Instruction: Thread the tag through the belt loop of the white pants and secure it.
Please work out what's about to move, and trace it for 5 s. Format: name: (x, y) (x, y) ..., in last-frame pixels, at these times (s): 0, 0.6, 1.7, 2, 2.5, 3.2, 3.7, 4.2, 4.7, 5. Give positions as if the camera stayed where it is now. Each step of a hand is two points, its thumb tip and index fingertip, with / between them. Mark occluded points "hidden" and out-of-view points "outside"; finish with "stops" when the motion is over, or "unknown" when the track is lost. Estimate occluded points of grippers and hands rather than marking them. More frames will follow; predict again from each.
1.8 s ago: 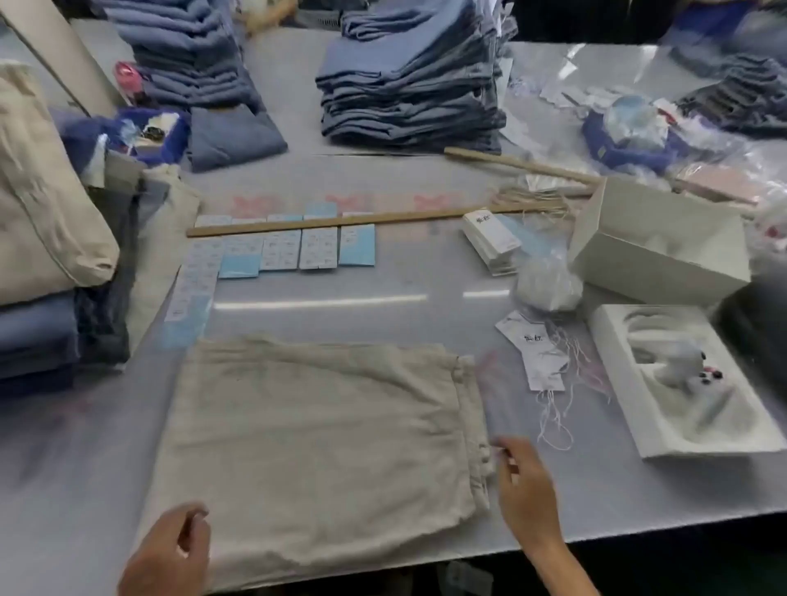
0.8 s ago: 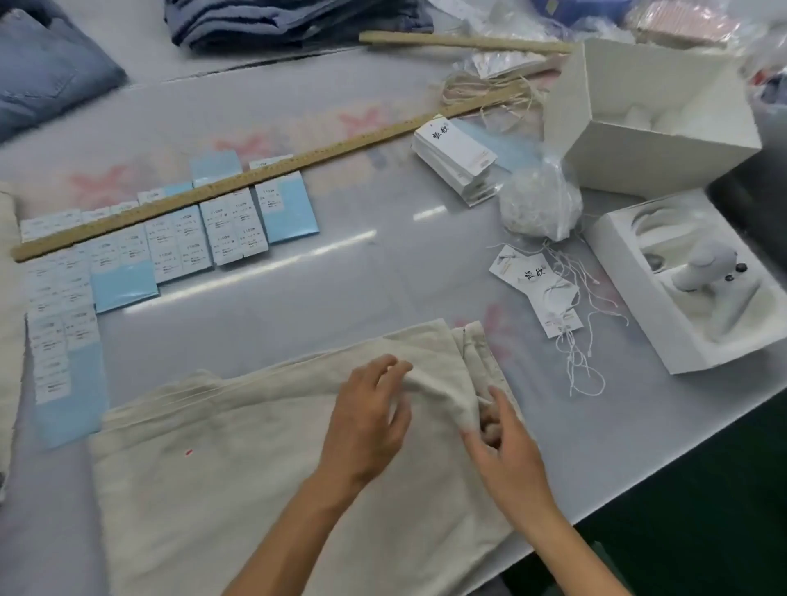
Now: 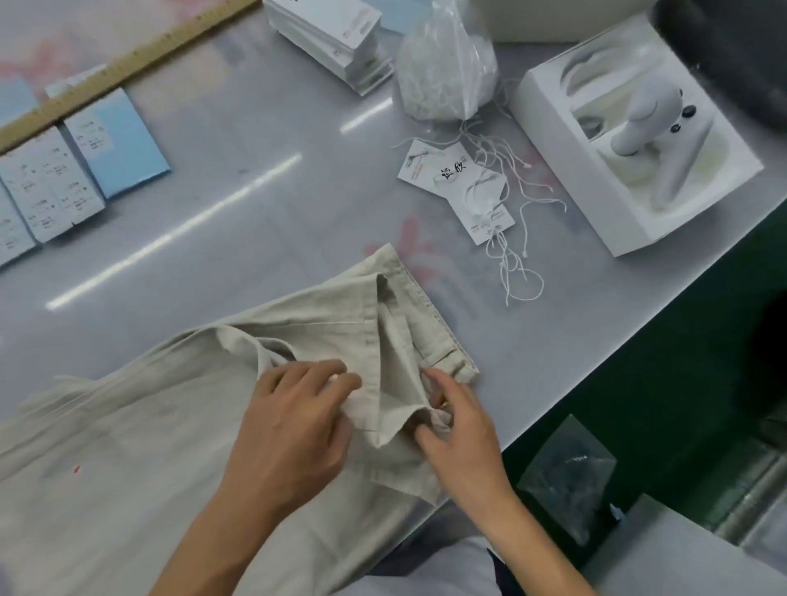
off-white pants with small red mark: (209, 467) (218, 452) (232, 435) (238, 435) (250, 440) (233, 447) (219, 445) (222, 440) (220, 443) (222, 451)
left hand: (336, 412)/(352, 389) (373, 322)/(368, 312) (389, 292)/(383, 228) (390, 338)/(405, 333) (421, 333)/(422, 306) (377, 291)/(375, 266) (334, 289)/(345, 280) (392, 375)/(349, 290) (402, 373)/(367, 292) (401, 373)/(363, 292)
right hand: (415, 423)/(417, 370) (449, 397)/(446, 365) (441, 389)/(471, 349) (414, 441)/(424, 447) (436, 375)/(435, 362) (409, 371)/(402, 371) (401, 409)/(386, 390) (432, 389)/(429, 371) (433, 360)/(423, 363) (432, 359)/(424, 362)

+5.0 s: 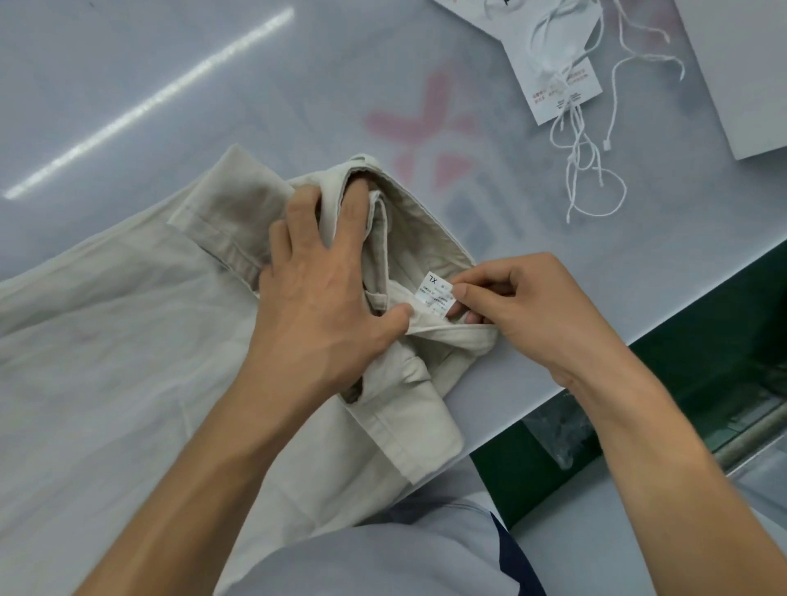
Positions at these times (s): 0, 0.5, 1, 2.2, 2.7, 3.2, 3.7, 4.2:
off-white pants with small red mark: (141, 406) (122, 405) (158, 367) (237, 338) stops
white tag string: hidden hidden hidden hidden (474, 15) outside outside (61, 97)
left hand: (410, 308)/(361, 182) (126, 215)/(95, 176) (422, 204)/(444, 172) (276, 67)/outside (281, 130)/(288, 86) (278, 43)/(288, 42) (129, 54)/(169, 50) (74, 160)/(72, 129)
right hand: (454, 290)/(444, 294) (490, 384)/(462, 377) (527, 318)/(543, 279) outside (470, 29)/(471, 38) outside outside/(113, 8) (163, 101)/outside

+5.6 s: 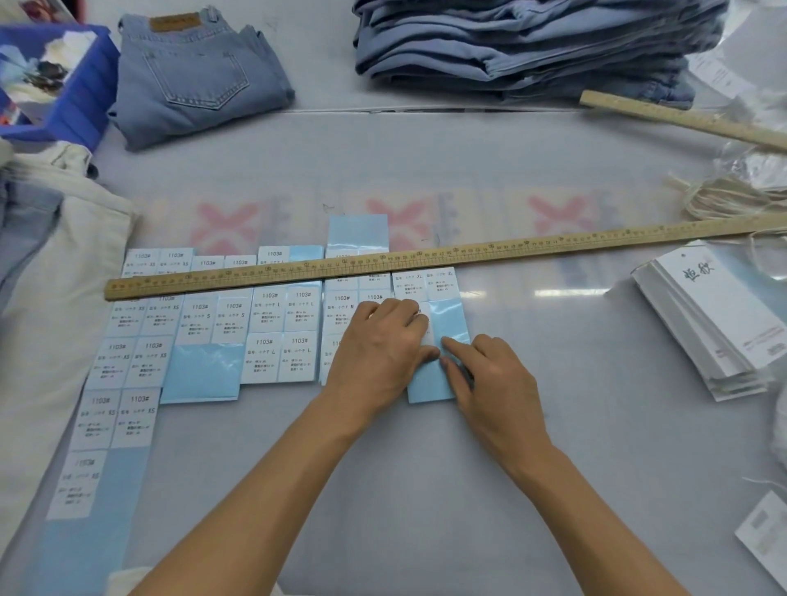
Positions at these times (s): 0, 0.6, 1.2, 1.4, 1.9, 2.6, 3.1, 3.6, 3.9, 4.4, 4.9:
white tag string: hidden hidden hidden hidden (500, 422) (494, 403) (500, 417) (561, 473) (619, 526) outside outside
white size sticker: (422, 312) (422, 312) (422, 312) (422, 312) (415, 307) (413, 305) (399, 289) (499, 343) (591, 392) outside outside
left hand: (432, 349)/(411, 335) (429, 350)/(415, 344) (425, 335)/(422, 326) (426, 341)/(420, 326) (424, 322)/(420, 324) (425, 321)/(418, 325) (378, 268)/(380, 282) (456, 318)/(451, 343) (562, 390)/(556, 390) (772, 522)/(745, 504) (784, 555)/(782, 534)
right hand: (450, 360)/(455, 343) (445, 363)/(455, 338) (451, 340)/(451, 326) (448, 343)/(447, 325) (435, 317)/(431, 322) (434, 316)/(430, 323) (443, 328)/(439, 338) (515, 322)/(499, 346) (585, 385)/(575, 412) outside outside

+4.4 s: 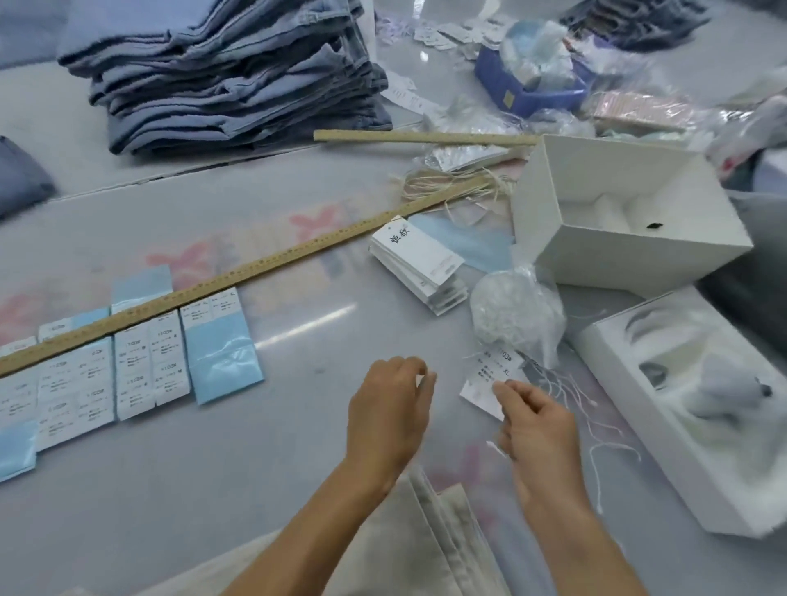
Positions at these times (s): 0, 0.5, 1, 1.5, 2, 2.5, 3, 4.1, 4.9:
white tag string: (497, 450) (605, 571) (606, 584) (611, 593) (623, 586) hidden hidden (459, 539) outside
white size sticker: (496, 372) (602, 472) (599, 478) (609, 488) (610, 479) (492, 474) (495, 474) outside outside
white hang tag with black characters: (520, 404) (520, 404) (525, 399) (518, 400) (489, 374) (483, 454) (488, 444) (425, 560) outside
left hand: (431, 372)/(422, 369) (480, 395)/(475, 382) (480, 379)/(484, 378) (517, 398)/(487, 362) (490, 342)/(490, 337) (466, 389)/(478, 362) (507, 429)/(486, 365) (396, 524)/(418, 521) outside
right hand: (495, 384)/(493, 393) (600, 491)/(602, 499) (597, 498)/(595, 507) (604, 508)/(604, 516) (616, 497)/(611, 506) (503, 490)/(509, 502) (500, 474)/(505, 491) (472, 544)/(468, 531) outside

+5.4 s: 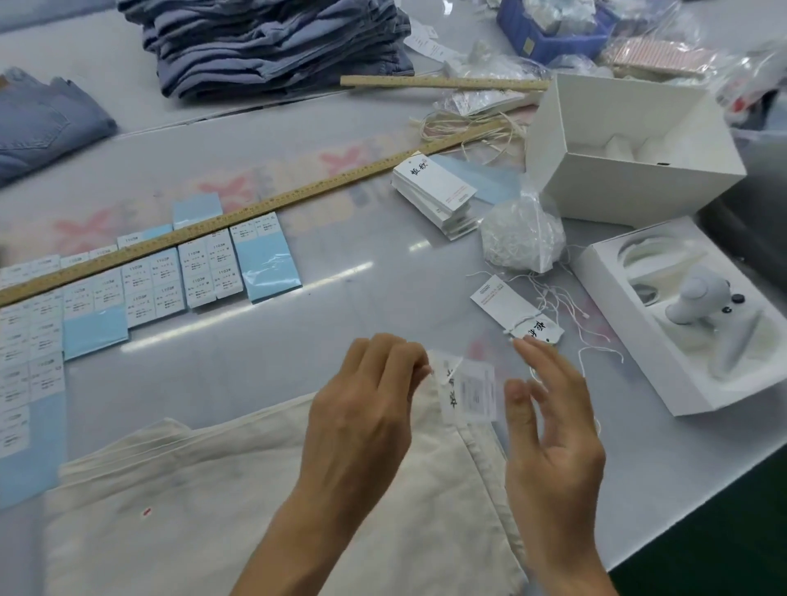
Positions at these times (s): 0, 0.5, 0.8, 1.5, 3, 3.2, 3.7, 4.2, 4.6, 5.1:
off-white pants with small red mark: (277, 510) (277, 510) (278, 506) (284, 520) (312, 520) stops
white tag string: (448, 372) (533, 394) (566, 457) (502, 501) (462, 410) (458, 406) (520, 476) (536, 492) (533, 492) (531, 479)
white size sticker: (473, 393) (632, 454) (698, 480) (672, 525) hidden hidden hidden (594, 555) (594, 563) (583, 558)
white hang tag with black characters: (465, 390) (614, 455) (682, 485) (648, 530) (543, 528) (537, 524) (532, 531) (565, 553) (564, 556) (555, 551)
left hand: (421, 360)/(417, 370) (514, 382)/(521, 369) (467, 451)/(475, 455) (506, 501)/(491, 493) (461, 400)/(465, 397) (456, 397)/(462, 395) (513, 431)/(520, 431) (525, 480)/(531, 459) (534, 492)/(535, 471) (523, 474)/(512, 457)
right hand: (509, 380)/(515, 344) (539, 405)/(527, 397) (571, 467)/(558, 458) (502, 501)/(513, 530) (500, 512)/(500, 482) (511, 519)/(509, 493) (519, 506)/(517, 501) (546, 499)/(552, 488) (535, 494)/(537, 488) (536, 487)/(542, 470)

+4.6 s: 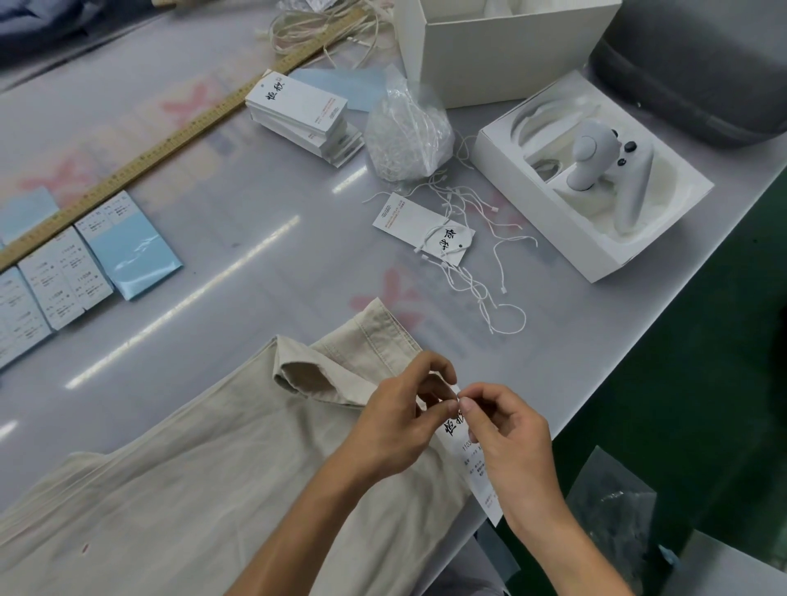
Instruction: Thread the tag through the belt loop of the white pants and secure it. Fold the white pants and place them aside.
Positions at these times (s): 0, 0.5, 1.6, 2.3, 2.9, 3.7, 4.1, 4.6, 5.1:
off-white pants with small red mark: (234, 506) (234, 506) (213, 540) (284, 462) stops
white tag string: (457, 401) (456, 388) (434, 394) hidden hidden hidden hidden hidden hidden
white size sticker: (476, 465) (470, 461) (353, 477) hidden hidden hidden hidden hidden hidden
white hang tag with black characters: (473, 457) (467, 454) (373, 466) hidden hidden hidden hidden hidden hidden
left hand: (457, 400)/(451, 382) (442, 388)/(432, 375) (296, 465)/(308, 438) (287, 548)/(274, 495) (127, 568)/(97, 551) outside outside unknown
right hand: (460, 402)/(458, 397) (459, 395)/(462, 377) (446, 463)/(451, 442) (320, 471)/(316, 435) (141, 538)/(124, 488) outside outside outside unknown

